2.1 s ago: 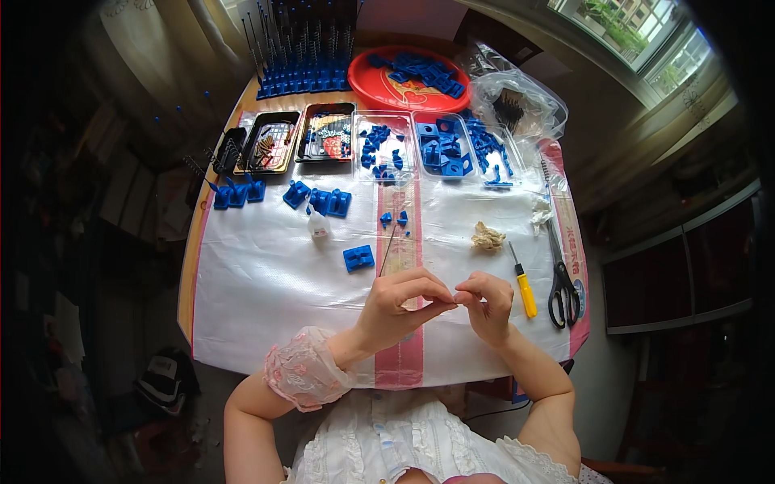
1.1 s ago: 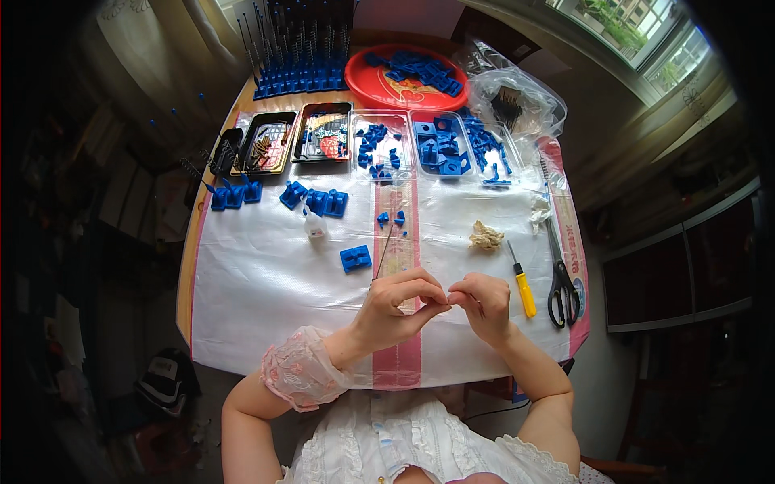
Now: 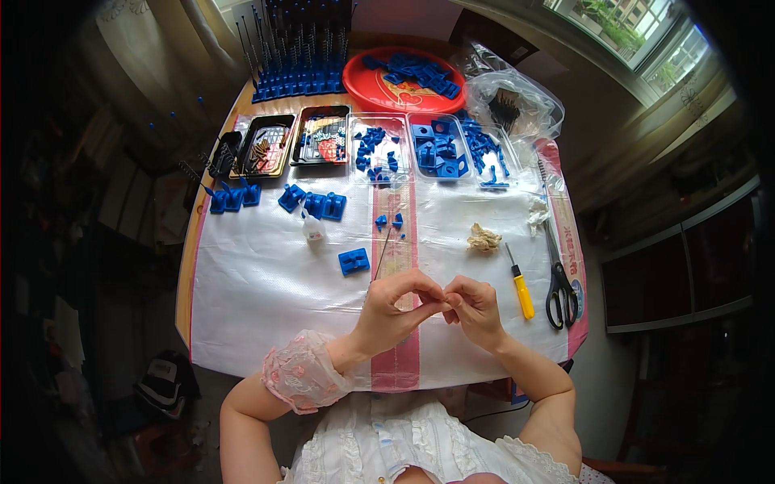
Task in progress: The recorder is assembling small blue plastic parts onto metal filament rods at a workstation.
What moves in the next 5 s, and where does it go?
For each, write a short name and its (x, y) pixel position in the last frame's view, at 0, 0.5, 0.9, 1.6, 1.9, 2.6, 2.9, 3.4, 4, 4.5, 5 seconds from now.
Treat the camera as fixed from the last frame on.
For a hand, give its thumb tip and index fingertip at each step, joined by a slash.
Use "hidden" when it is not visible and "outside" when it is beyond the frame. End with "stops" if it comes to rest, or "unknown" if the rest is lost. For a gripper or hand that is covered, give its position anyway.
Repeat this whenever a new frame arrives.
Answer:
left hand: (443, 309)/(441, 297) (442, 305)/(439, 299) (443, 306)/(440, 298) (440, 303)/(439, 296) (439, 306)/(438, 299) (444, 306)/(443, 300) (443, 304)/(441, 299) (439, 297)/(442, 288) (438, 293)/(443, 288) (447, 310)/(452, 305) (443, 309)/(451, 310)
right hand: (443, 293)/(442, 303) (444, 293)/(448, 293) (443, 293)/(445, 300) (444, 294)/(449, 293) (443, 294)/(445, 298) (441, 295)/(444, 308) (441, 292)/(440, 309) (450, 286)/(440, 304) (459, 283)/(470, 318) (456, 306)/(477, 329) (454, 307)/(472, 329)

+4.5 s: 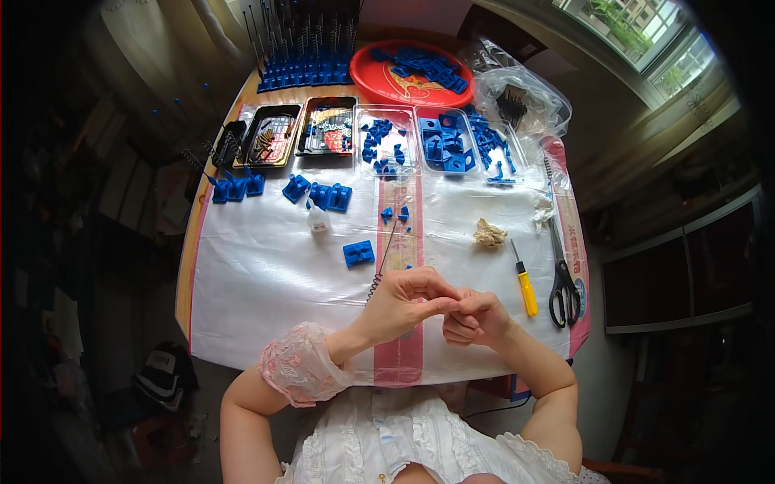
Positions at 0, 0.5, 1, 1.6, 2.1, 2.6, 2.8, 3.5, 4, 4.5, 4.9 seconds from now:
left hand: (452, 305)/(457, 299) (448, 304)/(456, 304) (447, 297)/(454, 304) (440, 276)/(448, 276) (443, 293)/(456, 275) (441, 284)/(447, 272) (444, 285)/(443, 281) (430, 315)/(446, 320) (317, 271)/(309, 260) (325, 222)/(311, 199) (327, 219)/(309, 209)
right hand: (461, 301)/(481, 325) (459, 301)/(476, 324) (454, 302)/(471, 325) (453, 279)/(456, 307) (452, 278)/(450, 303) (488, 243)/(485, 272) (487, 243)/(485, 268) (483, 254)/(478, 244) (484, 247)/(472, 252) (478, 251)/(471, 253) (477, 252)/(470, 256)

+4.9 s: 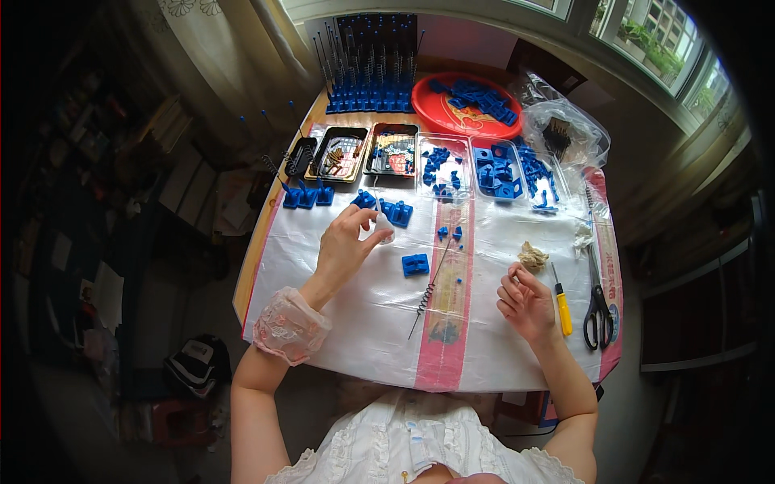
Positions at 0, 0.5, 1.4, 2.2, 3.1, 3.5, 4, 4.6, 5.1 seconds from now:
small white glue bottle: (384, 229) (422, 235) (522, 274) (550, 265) (573, 255) (571, 260) (562, 263) stops
thin metal rod with black spiral: (430, 288) (430, 288) (430, 288) (430, 288) (430, 248) (420, 248) (427, 250) stops
left hand: (390, 231)/(375, 221) (434, 239)/(416, 236) (515, 281)/(527, 263) (413, 310)/(422, 303) (420, 247)/(420, 237) (403, 242)/(407, 235) (403, 243)/(412, 237) (407, 246)/(415, 240) (414, 251)/(419, 245)
right hand: (520, 271)/(514, 273) (521, 269)/(514, 274) (535, 266)/(506, 267) (562, 261)/(539, 255) (583, 250)/(570, 249) (580, 254)/(570, 255) (569, 256)/(564, 262) stops

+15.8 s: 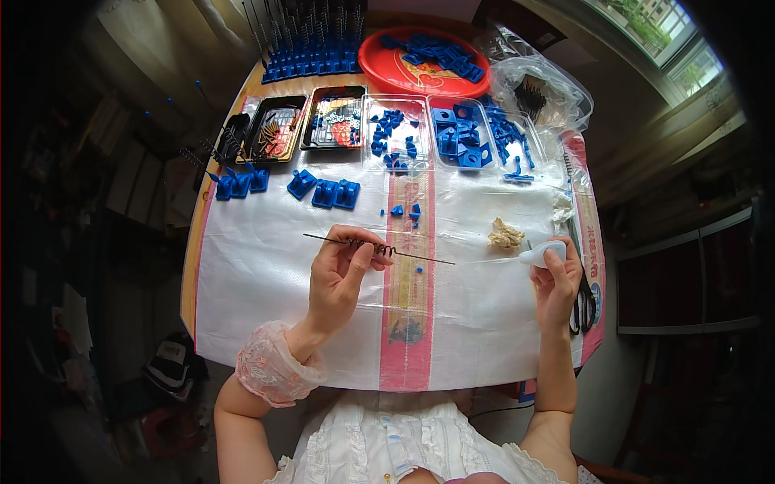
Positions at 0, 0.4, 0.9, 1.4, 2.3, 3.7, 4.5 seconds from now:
small white glue bottle: (546, 254) (549, 251) (548, 246) (545, 241) (479, 210) hidden (484, 214)
thin metal rod with black spiral: hidden (377, 249) (408, 228) (456, 198) (436, 192) (495, 229) (532, 239)
right hand: (549, 250)/(550, 245) (554, 246)/(552, 241) (559, 248)/(555, 234) (549, 243)/(547, 223) (477, 219)/(484, 201) (470, 255)/(467, 244) (504, 250)/(502, 242)

